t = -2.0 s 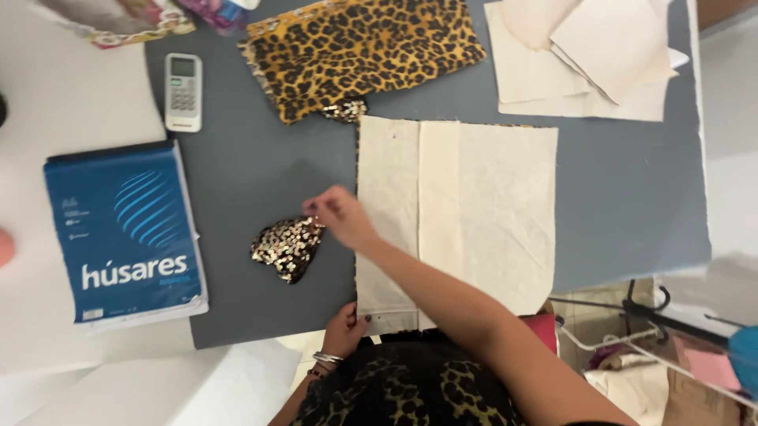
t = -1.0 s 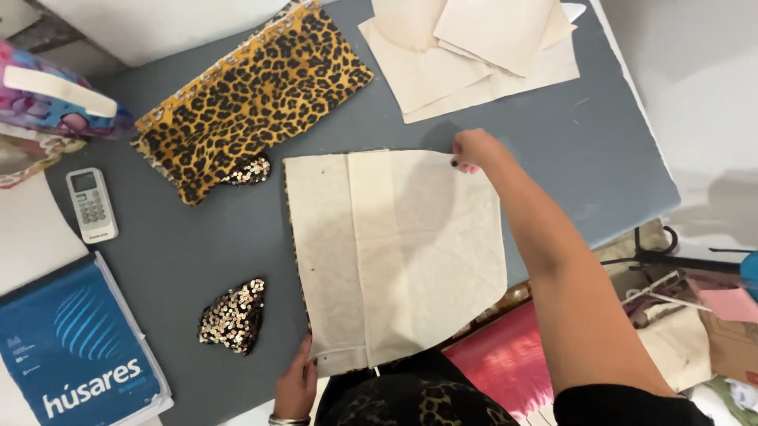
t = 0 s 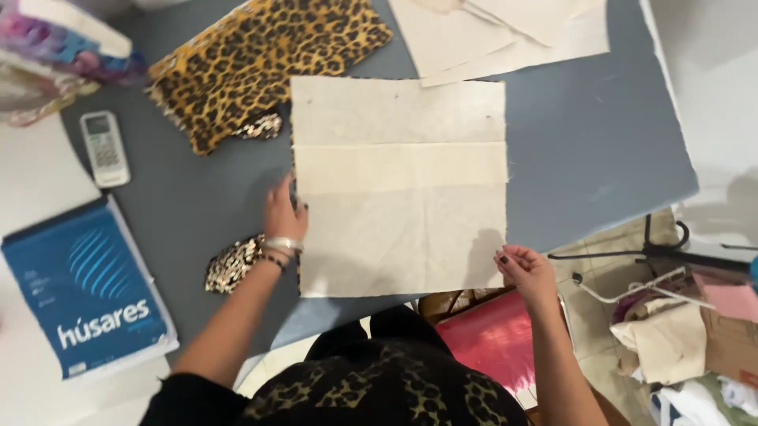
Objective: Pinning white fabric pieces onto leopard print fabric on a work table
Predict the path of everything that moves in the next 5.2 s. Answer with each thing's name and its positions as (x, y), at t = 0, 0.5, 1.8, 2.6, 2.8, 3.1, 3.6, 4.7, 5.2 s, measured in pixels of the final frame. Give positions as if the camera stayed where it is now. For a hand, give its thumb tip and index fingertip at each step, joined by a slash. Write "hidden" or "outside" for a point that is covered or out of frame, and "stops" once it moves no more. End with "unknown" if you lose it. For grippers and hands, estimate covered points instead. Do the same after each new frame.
white fabric panel with leopard print backing: (400, 187) (402, 183) (394, 188) (392, 185) (394, 183) (389, 180) stops
red-headed sewing pin: hidden (460, 222) (453, 224) (317, 176) (313, 176) (312, 178) (315, 214) stops
left hand: (302, 205)/(291, 175) (329, 265)/(313, 253) (308, 210)/(291, 207) (307, 179)/(293, 176) (304, 179)/(294, 179) (314, 214)/(305, 221) (310, 223)/(306, 228) (310, 221)/(310, 220) (306, 225)/(305, 221)
right hand: (499, 257)/(504, 247) (486, 237)/(482, 232) (456, 228)/(457, 224) (325, 177)/(326, 179) (318, 170)/(320, 172) (316, 171)/(318, 173) (318, 207)/(320, 208) (313, 212)/(309, 210) (313, 219)/(311, 204)

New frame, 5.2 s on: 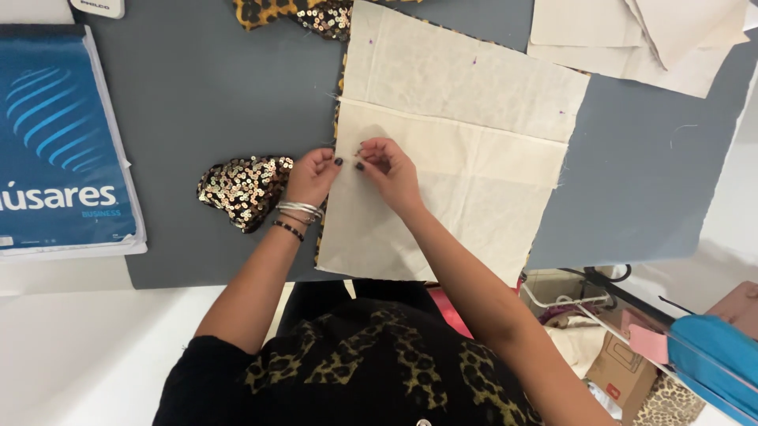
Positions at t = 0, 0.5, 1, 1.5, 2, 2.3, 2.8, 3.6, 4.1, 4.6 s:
white fabric panel with leopard print backing: (448, 149) (446, 152) (443, 161) (434, 160) (429, 156) (433, 155) (442, 165) (447, 172) stops
teal-headed sewing pin: hidden hidden hidden hidden hidden (303, 167) (351, 246) (344, 253) stops
left hand: (340, 163)/(337, 157) (335, 191)/(326, 175) (339, 220)/(329, 202) (342, 257)/(334, 248) (343, 255)/(335, 251) (340, 258)/(332, 253) (330, 257)/(332, 246) (336, 255)/(333, 252) (333, 258)/(330, 248) (333, 258)/(334, 245)
right hand: (359, 163)/(364, 146) (390, 167)/(392, 150) (476, 186)/(486, 172) (279, 141)/(262, 136) (226, 193)/(217, 186) (280, 187)/(280, 184) (355, 250)/(354, 247) (350, 257)/(351, 254) (353, 259)/(351, 258) (354, 258)/(355, 248)

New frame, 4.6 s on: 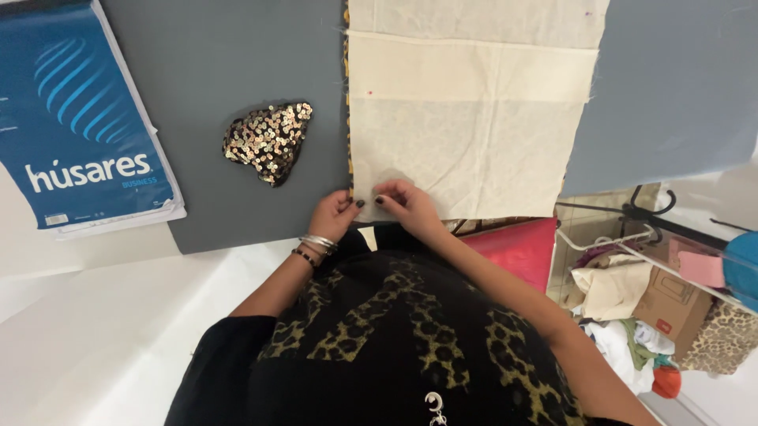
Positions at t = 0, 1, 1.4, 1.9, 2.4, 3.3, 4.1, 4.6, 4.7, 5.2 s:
white fabric panel with leopard print backing: (469, 90) (498, 119) (468, 76) (466, 81) (466, 91) (458, 92) (458, 92) (466, 86) stops
sequined heart pincushion: (268, 140) (268, 140) (268, 140) (268, 140) (268, 140) (260, 152) (252, 133) stops
teal-headed sewing pin: (373, 198) hidden hidden outside stops
left hand: (362, 203)/(360, 192) (357, 179)/(357, 155) outside (356, 125)/(334, 100) (340, 207)/(333, 191) (277, 170)/(234, 148) (345, 137)/(326, 109) (367, 100)/(348, 91) (366, 108)/(350, 103) (360, 112)/(353, 113)
right hand: (383, 197)/(383, 188) (586, 159)/(592, 161) (509, 189)/(511, 191) (555, 184)/(555, 189) (578, 176)/(615, 169) (246, 147)/(245, 141) (386, 87)/(385, 89) (397, 88)/(396, 92) (394, 91)/(395, 95) (382, 99)/(384, 103)

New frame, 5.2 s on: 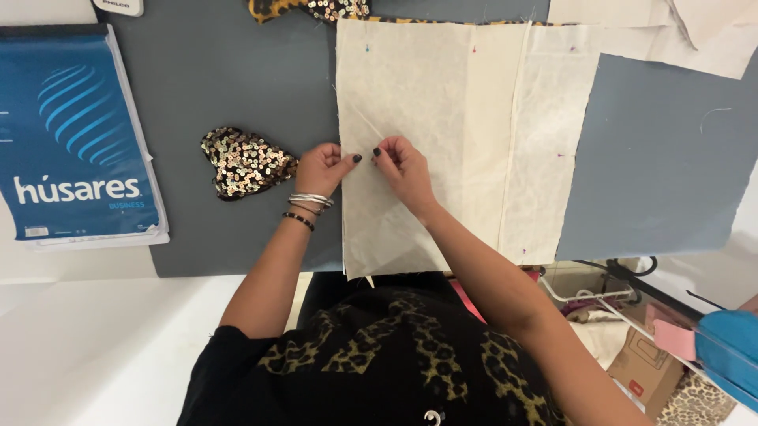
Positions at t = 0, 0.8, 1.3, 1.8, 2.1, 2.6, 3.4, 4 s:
white fabric panel with leopard print backing: (462, 144) (461, 145) (461, 142) (463, 144) (463, 146) (463, 145) (459, 147) (447, 141)
pink-headed sewing pin: (372, 155) (368, 155) (368, 152) (358, 148) stops
left hand: (355, 155)/(349, 155) (355, 157)/(348, 153) (353, 156)/(354, 153) (358, 186)/(352, 176) (361, 253)/(357, 244) (361, 250)/(363, 248) (361, 251)/(361, 249) (353, 257)/(341, 262)
right hand: (377, 150)/(378, 152) (374, 152)/(373, 153) (375, 152)/(374, 152) (373, 155)/(376, 139) (368, 154)/(368, 142) (243, 177)/(225, 169) (221, 177)/(220, 171) (244, 171)/(239, 169)

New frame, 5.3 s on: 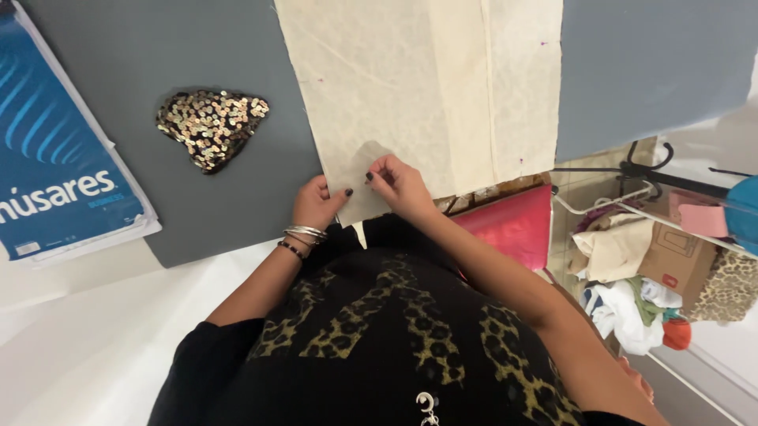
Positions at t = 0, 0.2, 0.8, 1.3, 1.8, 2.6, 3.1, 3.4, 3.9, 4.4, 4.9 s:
white fabric panel with leopard print backing: (432, 77) (431, 78) (429, 74) (428, 67) (423, 66) (419, 69) (406, 90) (443, 80) (464, 55) (449, 76) (443, 70)
small sewing pin: (365, 181) (358, 189) (357, 189) (360, 186) (355, 190) hidden hidden hidden hidden hidden outside
left hand: (348, 192)/(340, 180) (348, 192)/(340, 181) (351, 192)/(344, 185) (348, 194)/(346, 189) (344, 196)/(344, 189) (346, 219)/(322, 189) (322, 222)/(300, 191) (333, 213)/(326, 177) outside (327, 73)/(307, 58) (337, 132)/(318, 115)
right hand: (369, 178)/(372, 174) (361, 186)/(366, 181) (361, 186)/(362, 181) (365, 183)/(365, 179) (359, 188)/(359, 184) (522, 112)/(542, 97) (540, 37)/(549, 39) (580, 47)/(582, 42) (532, 150)/(536, 148) (507, 183)/(512, 181) (559, 166)/(565, 163)

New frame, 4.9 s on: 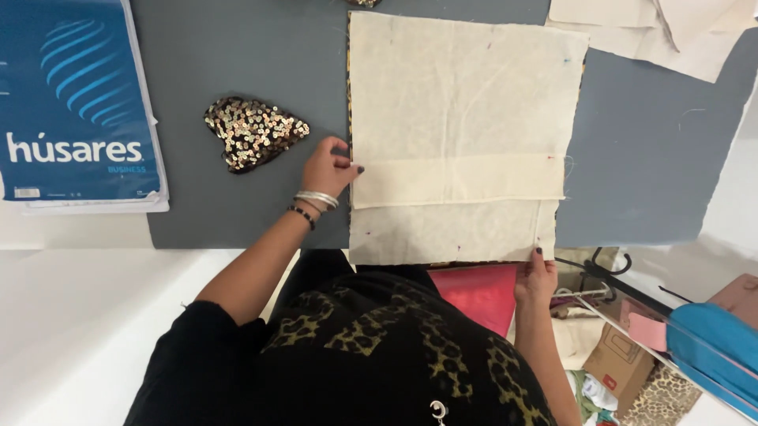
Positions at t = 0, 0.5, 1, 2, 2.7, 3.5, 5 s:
white fabric panel with leopard print backing: (459, 142) (456, 147) (452, 146) (439, 148) (437, 149) (450, 154) (449, 154)
small sewing pin: hidden hidden hidden hidden (238, 127) (368, 140) (362, 110)
left hand: (356, 167)/(343, 148) (342, 179)/(332, 162) (347, 209)/(337, 169) (322, 155)/(303, 134) (328, 165)/(313, 147) (361, 145)/(350, 143) (357, 110)/(351, 110)
right hand: (536, 249)/(542, 248) (536, 260)/(551, 268) (399, 215)/(395, 196) (250, 136)/(230, 124) (246, 122)/(243, 119) (378, 129)/(377, 130) (372, 104)/(373, 108)

